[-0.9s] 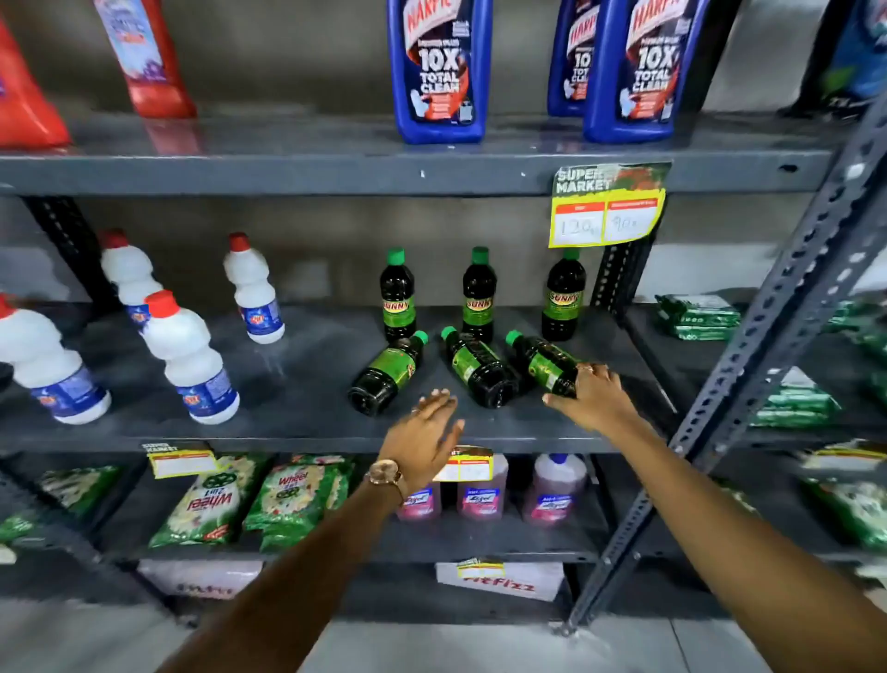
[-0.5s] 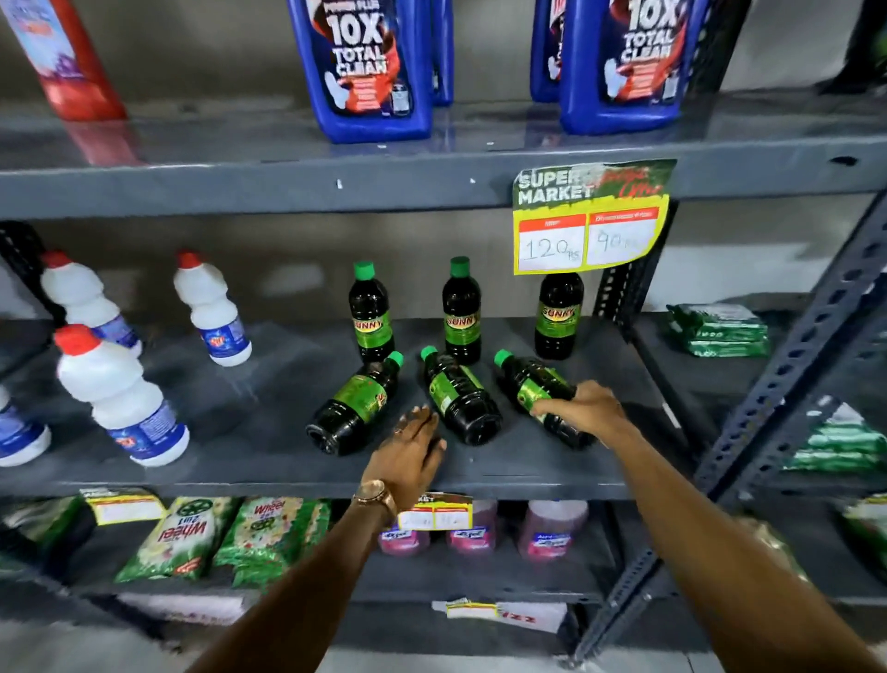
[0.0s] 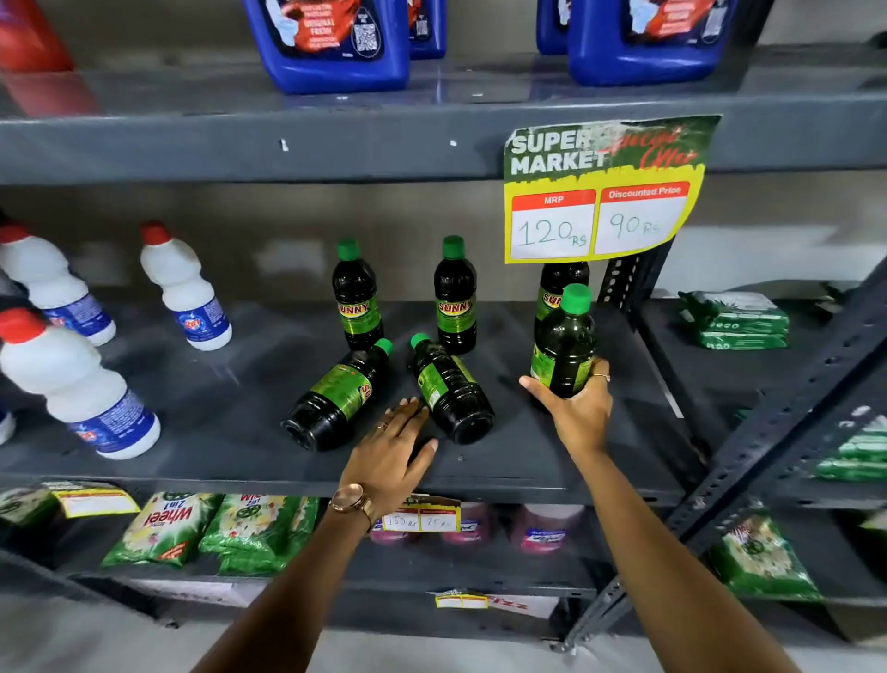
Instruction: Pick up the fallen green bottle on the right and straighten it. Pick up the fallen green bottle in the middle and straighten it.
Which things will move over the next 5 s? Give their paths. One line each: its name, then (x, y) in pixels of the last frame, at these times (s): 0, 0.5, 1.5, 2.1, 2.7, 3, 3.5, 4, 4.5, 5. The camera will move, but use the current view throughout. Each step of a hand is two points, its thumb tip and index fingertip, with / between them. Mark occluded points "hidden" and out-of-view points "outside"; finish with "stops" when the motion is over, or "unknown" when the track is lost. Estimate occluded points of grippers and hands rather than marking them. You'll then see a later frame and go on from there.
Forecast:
dark Sunny bottle with green cap and label: (564, 347) (564, 346) (586, 396) (597, 421) stops
dark Sunny bottle with green cap and label: (450, 389) (450, 389) (450, 389) (450, 389) (442, 389) (456, 363) (466, 357) (453, 340) (464, 408) (463, 417)
left hand: (434, 441)/(424, 404) (436, 442)/(424, 404) (435, 444)/(424, 406) (433, 447)/(425, 411) (296, 391)/(290, 372) (296, 391)/(296, 359) stops
right hand: (524, 382)/(573, 362) (526, 386)/(574, 351) (542, 437)/(606, 409) (550, 470)/(646, 451) (408, 379)/(454, 380) (426, 368)/(468, 363) (424, 382)/(482, 357) (411, 376)/(466, 354) (417, 440)/(480, 423) (415, 447)/(492, 423)

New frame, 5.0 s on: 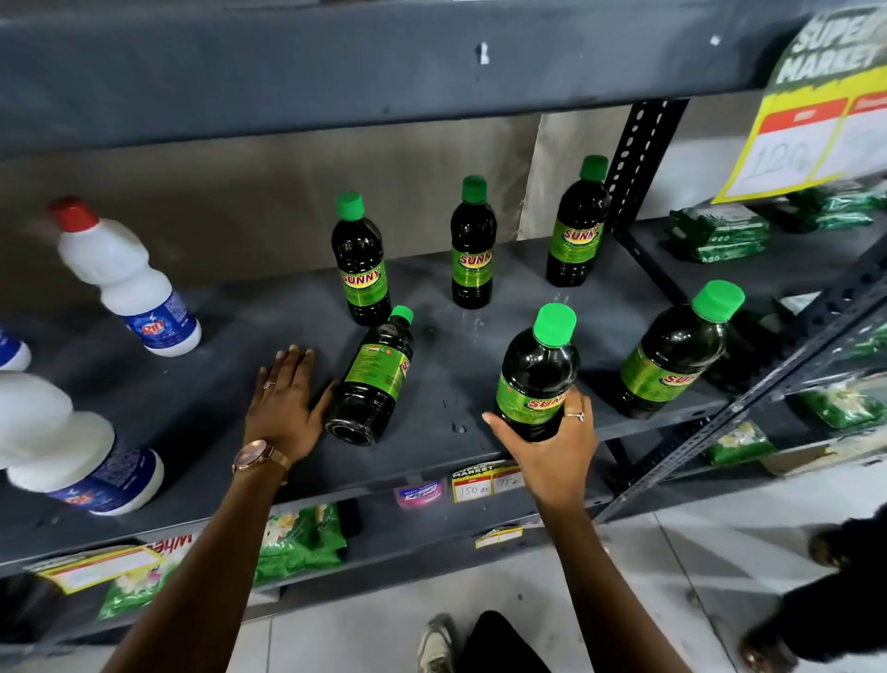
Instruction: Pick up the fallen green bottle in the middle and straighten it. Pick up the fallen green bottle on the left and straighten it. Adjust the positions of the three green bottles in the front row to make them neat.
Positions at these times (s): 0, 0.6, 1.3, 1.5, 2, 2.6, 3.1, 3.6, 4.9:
dark Sunny bottle with green cap and label: (371, 377) (372, 378) (393, 322) (390, 318) (383, 325) (398, 361) (400, 391) (390, 391) (388, 404)
left hand: (331, 385)/(305, 353) (325, 386)/(307, 352) (317, 390)/(305, 351) (316, 389)/(305, 350) (318, 389)/(305, 353) (317, 390)/(307, 354) (318, 392)/(307, 361) (425, 468)/(389, 418) (568, 447)/(492, 396)
right hand: (486, 416)/(553, 375) (353, 376)/(396, 404) (355, 340)/(400, 310) (363, 367)/(407, 306) (355, 384)/(397, 336) (379, 434)/(404, 383) (383, 479)/(410, 406) (516, 449)/(544, 383) (635, 422)/(655, 364)

